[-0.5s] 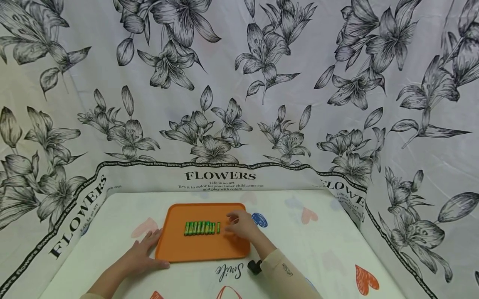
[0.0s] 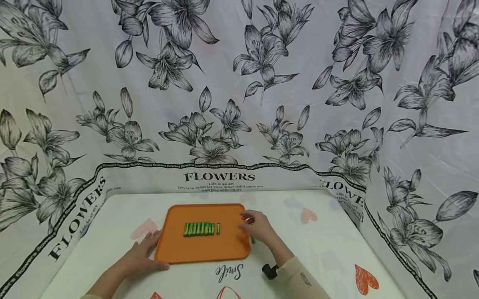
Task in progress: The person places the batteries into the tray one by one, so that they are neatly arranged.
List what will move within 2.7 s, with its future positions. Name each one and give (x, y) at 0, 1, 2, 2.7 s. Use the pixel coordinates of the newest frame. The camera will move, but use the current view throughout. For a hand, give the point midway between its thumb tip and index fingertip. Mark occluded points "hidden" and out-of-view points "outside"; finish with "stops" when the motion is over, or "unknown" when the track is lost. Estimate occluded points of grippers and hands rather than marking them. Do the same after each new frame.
green battery: (253, 240) (253, 237) (241, 221) (222, 226)
right hand: (233, 221) (245, 240) (234, 223) (214, 227)

